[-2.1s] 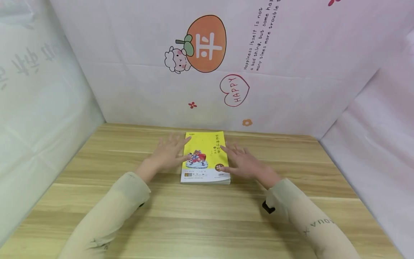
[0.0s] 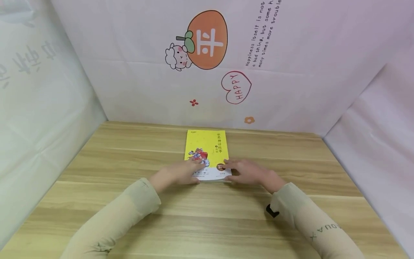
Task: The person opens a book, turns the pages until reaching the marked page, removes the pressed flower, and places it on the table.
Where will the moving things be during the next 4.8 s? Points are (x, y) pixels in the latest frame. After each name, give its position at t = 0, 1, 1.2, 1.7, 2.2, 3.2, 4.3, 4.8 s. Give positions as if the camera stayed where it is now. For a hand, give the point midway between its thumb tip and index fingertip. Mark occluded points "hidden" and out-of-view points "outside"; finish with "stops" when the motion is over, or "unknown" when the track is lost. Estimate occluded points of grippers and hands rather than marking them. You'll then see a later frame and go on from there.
left hand: (208, 174) (207, 174) (207, 174) (208, 174) (212, 175) (227, 168) (213, 156) (211, 148)
right hand: (227, 173) (228, 174) (228, 174) (227, 171) (227, 166) (229, 165) (230, 180) (229, 180)

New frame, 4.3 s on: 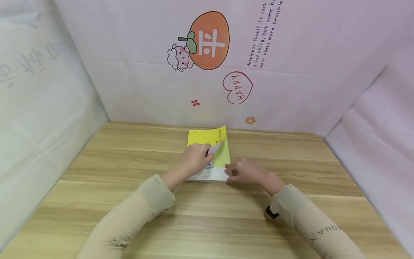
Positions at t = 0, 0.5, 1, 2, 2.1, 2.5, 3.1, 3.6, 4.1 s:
yellow paperback book: (209, 155) (208, 155) (208, 155) (205, 154) (205, 154) (202, 154) (198, 154) (195, 154) (193, 154)
left hand: (215, 155) (213, 148) (206, 143) (187, 145) (185, 146) (180, 148) (174, 151) (177, 157) (181, 164)

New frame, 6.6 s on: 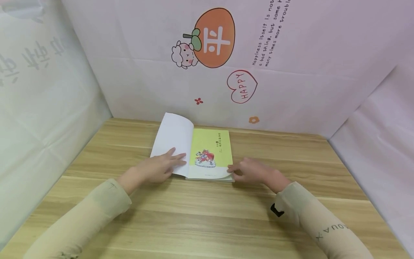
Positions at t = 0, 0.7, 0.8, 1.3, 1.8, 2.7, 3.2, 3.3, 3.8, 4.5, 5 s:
left hand: (182, 165) (184, 167) (184, 167) (185, 167) (184, 167) (184, 168) (184, 165) (185, 164) (188, 158) (191, 162) (194, 164)
right hand: (235, 174) (234, 166) (233, 165) (225, 156) (223, 155) (215, 161) (211, 167) (211, 167) (206, 168) (197, 173) (195, 177)

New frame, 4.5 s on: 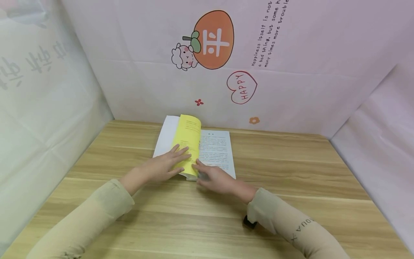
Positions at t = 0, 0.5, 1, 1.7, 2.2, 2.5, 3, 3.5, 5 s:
right hand: (198, 174) (196, 177) (200, 179) (219, 179) (227, 179) (231, 178) (232, 177) (235, 173) (229, 158)

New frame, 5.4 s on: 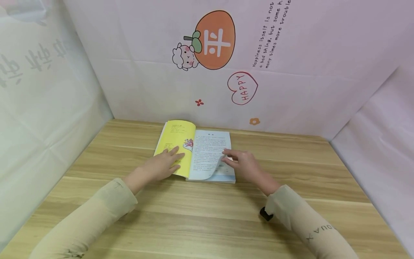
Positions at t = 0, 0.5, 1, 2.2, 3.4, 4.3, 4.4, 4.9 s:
left hand: (186, 160) (186, 160) (185, 160) (185, 160) (184, 160) (181, 148) (183, 150) (187, 155)
right hand: (226, 157) (223, 150) (228, 151) (220, 156) (203, 165) (198, 167) (198, 168) (194, 169)

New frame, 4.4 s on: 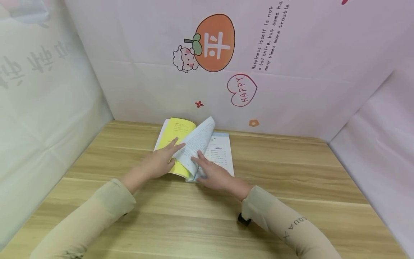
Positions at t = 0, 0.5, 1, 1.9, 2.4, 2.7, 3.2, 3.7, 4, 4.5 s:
left hand: (183, 152) (187, 156) (190, 157) (187, 155) (185, 157) (184, 157) (189, 148) (191, 151) stops
right hand: (198, 169) (194, 170) (196, 171) (206, 171) (215, 173) (219, 174) (223, 176) (229, 178) (230, 178) (233, 176)

